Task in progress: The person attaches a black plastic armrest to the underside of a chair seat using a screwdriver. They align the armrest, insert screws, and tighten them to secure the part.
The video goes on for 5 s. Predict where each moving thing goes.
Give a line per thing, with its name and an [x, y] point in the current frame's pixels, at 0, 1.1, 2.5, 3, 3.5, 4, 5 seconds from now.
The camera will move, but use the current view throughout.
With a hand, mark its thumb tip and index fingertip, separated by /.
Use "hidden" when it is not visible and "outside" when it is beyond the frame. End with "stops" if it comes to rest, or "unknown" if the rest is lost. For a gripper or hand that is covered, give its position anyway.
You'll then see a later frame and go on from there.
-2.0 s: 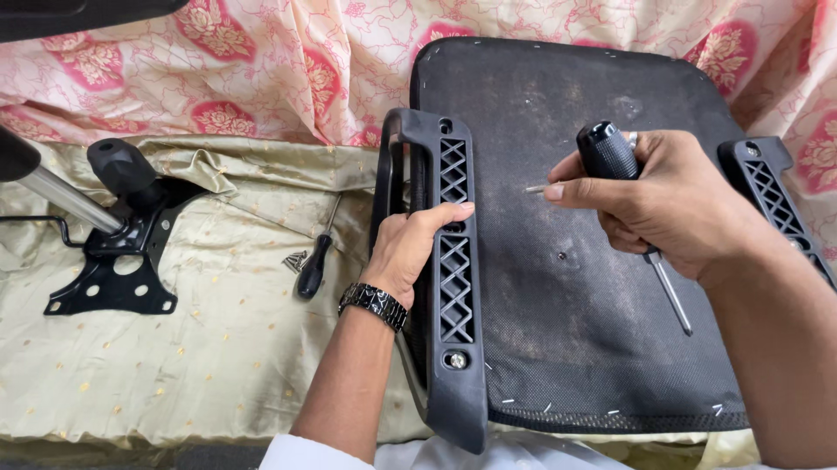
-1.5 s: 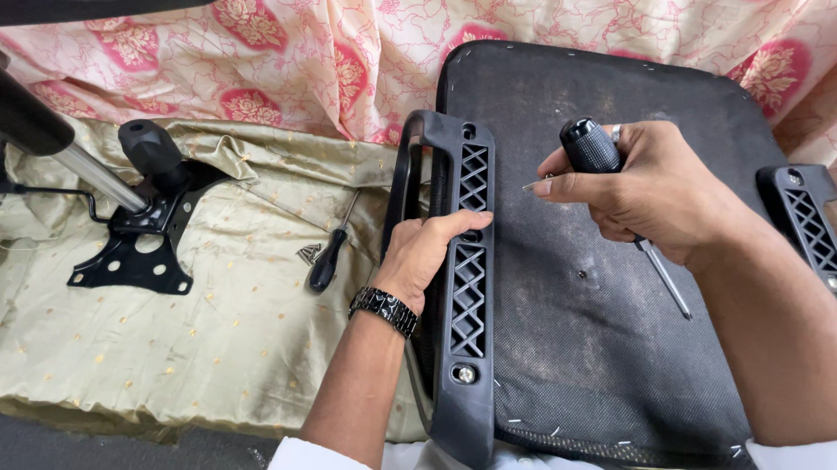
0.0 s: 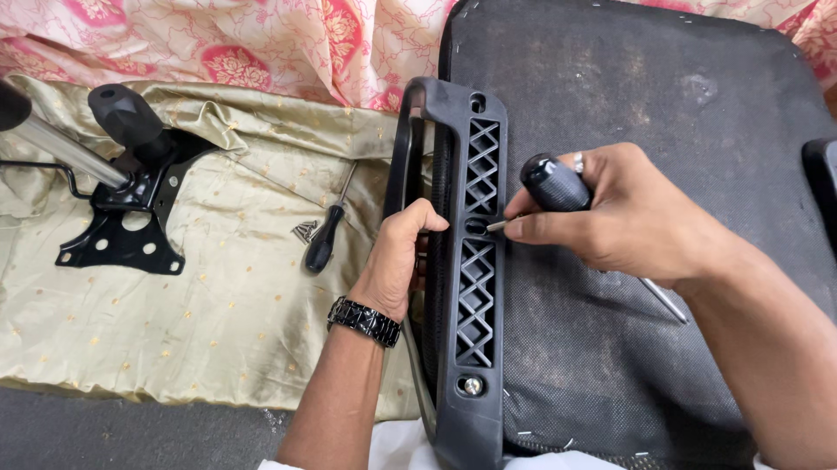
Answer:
large screwdriver with ribbed black handle: [588, 227] [507, 187] [505, 193] [598, 200] [660, 81] [641, 86] [606, 85]
silver screw: [500, 226] [476, 227] hidden [481, 220] [481, 220] [480, 221] [486, 225]
left hand: [437, 213]/[454, 234] [437, 210]/[457, 231] [458, 227]/[466, 234] [485, 247]/[474, 234] [487, 246]/[483, 234] stops
right hand: [518, 233]/[521, 227] [466, 242]/[481, 210] [463, 220]/[506, 223] [579, 137]/[578, 68] [643, 94]/outside [618, 106]/outside [615, 52]/outside

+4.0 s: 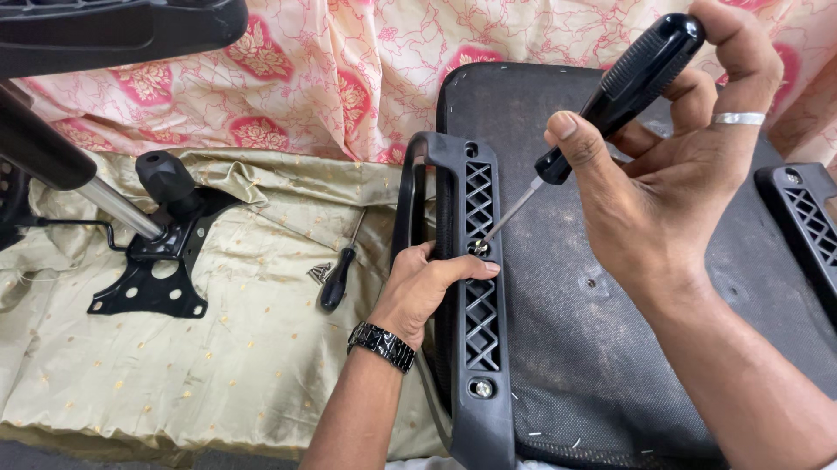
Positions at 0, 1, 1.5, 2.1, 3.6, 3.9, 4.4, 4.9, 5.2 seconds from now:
large screwdriver with ribbed black handle: [588, 128] [558, 127] [567, 136] [569, 136] [545, 120] [555, 126] stops
right hand: [576, 144]/[686, 59] [561, 105]/[658, 14] [550, 108]/[658, 4] [540, 117]/outside [538, 112]/outside [540, 107]/outside [562, 108]/outside [560, 115]/[642, 3] [554, 114]/[641, 3]

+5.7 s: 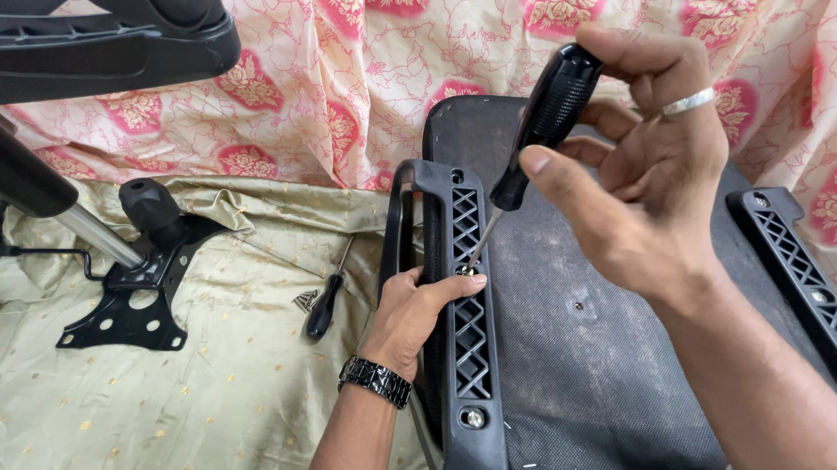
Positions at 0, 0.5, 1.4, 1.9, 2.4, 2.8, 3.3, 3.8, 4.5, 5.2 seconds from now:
right hand: [526, 147]/[601, 59] [533, 124]/[608, 47] [535, 129]/[603, 63] [537, 139]/[593, 58] [533, 137]/[591, 54] [543, 137]/[588, 57] [529, 134]/[581, 56] [539, 138]/[585, 60] [531, 136]/[594, 63] [551, 128]/[599, 60]

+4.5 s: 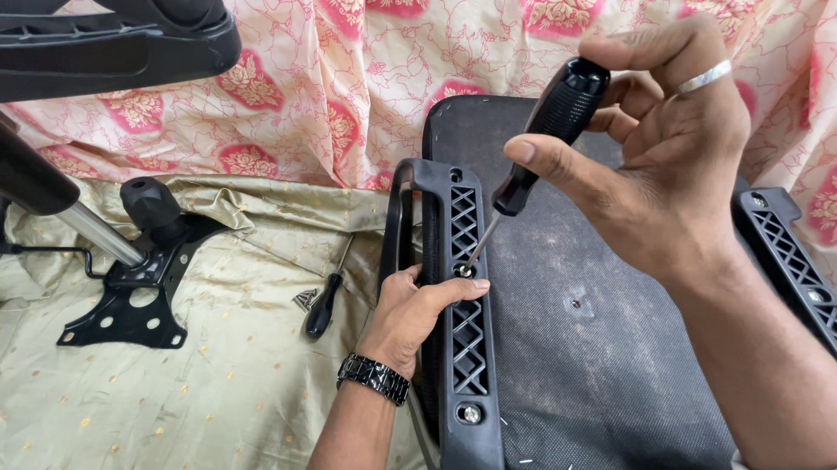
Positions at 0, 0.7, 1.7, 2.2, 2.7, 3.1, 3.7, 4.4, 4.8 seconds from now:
right hand: [525, 134]/[587, 61] [546, 127]/[593, 59] [529, 136]/[585, 65] [555, 130]/[583, 54] [543, 131]/[579, 51] [539, 131]/[590, 59] [528, 130]/[590, 84] [526, 150]/[584, 78] [536, 141]/[582, 80]

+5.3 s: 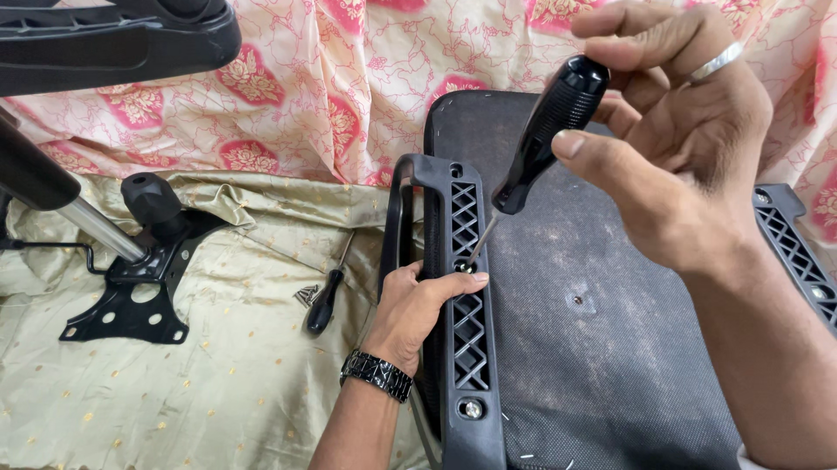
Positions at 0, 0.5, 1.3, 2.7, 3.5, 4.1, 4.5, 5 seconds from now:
right hand: [561, 129]/[604, 63] [546, 123]/[601, 65] [555, 131]/[599, 70] [541, 138]/[587, 77] [561, 134]/[605, 72] [550, 130]/[594, 67] [565, 128]/[598, 73] [533, 139]/[597, 73]

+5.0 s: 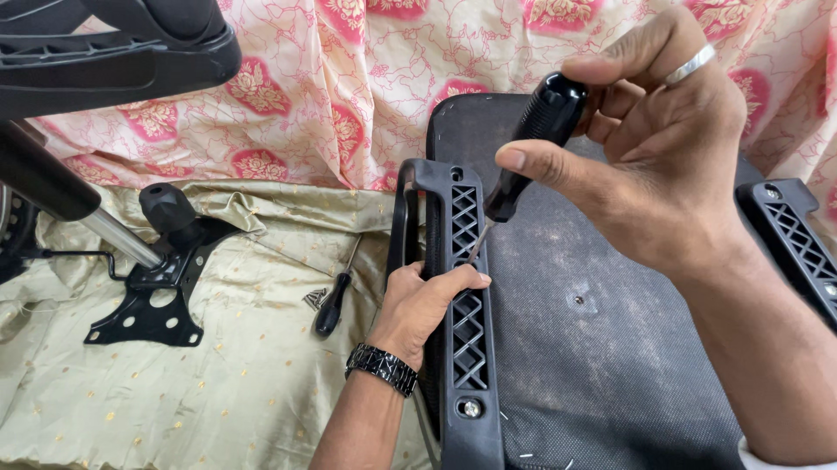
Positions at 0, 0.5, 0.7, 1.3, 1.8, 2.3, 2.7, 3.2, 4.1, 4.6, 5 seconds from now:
large screwdriver with ribbed black handle: [519, 168] [509, 164] [510, 163] [509, 165] [517, 168] [523, 169] [519, 168] [520, 166] [489, 163] [647, 240] [619, 282]
left hand: [480, 279]/[474, 277] [481, 280]/[475, 279] [481, 279]/[475, 278] [481, 279]/[477, 279] [479, 279]/[475, 281] [477, 278]/[474, 277] [480, 281]/[473, 278] [491, 294]/[476, 277] [489, 289]/[475, 280] [479, 274]/[472, 272] [472, 258]/[466, 264]
right hand: [520, 140]/[580, 73] [504, 150]/[566, 76] [509, 148]/[565, 77] [502, 158]/[554, 79] [518, 151]/[579, 87] [515, 152]/[587, 86] [502, 148]/[576, 79] [510, 146]/[577, 79] [474, 148]/[526, 78] [606, 167]/[608, 147] [551, 237]/[556, 215]

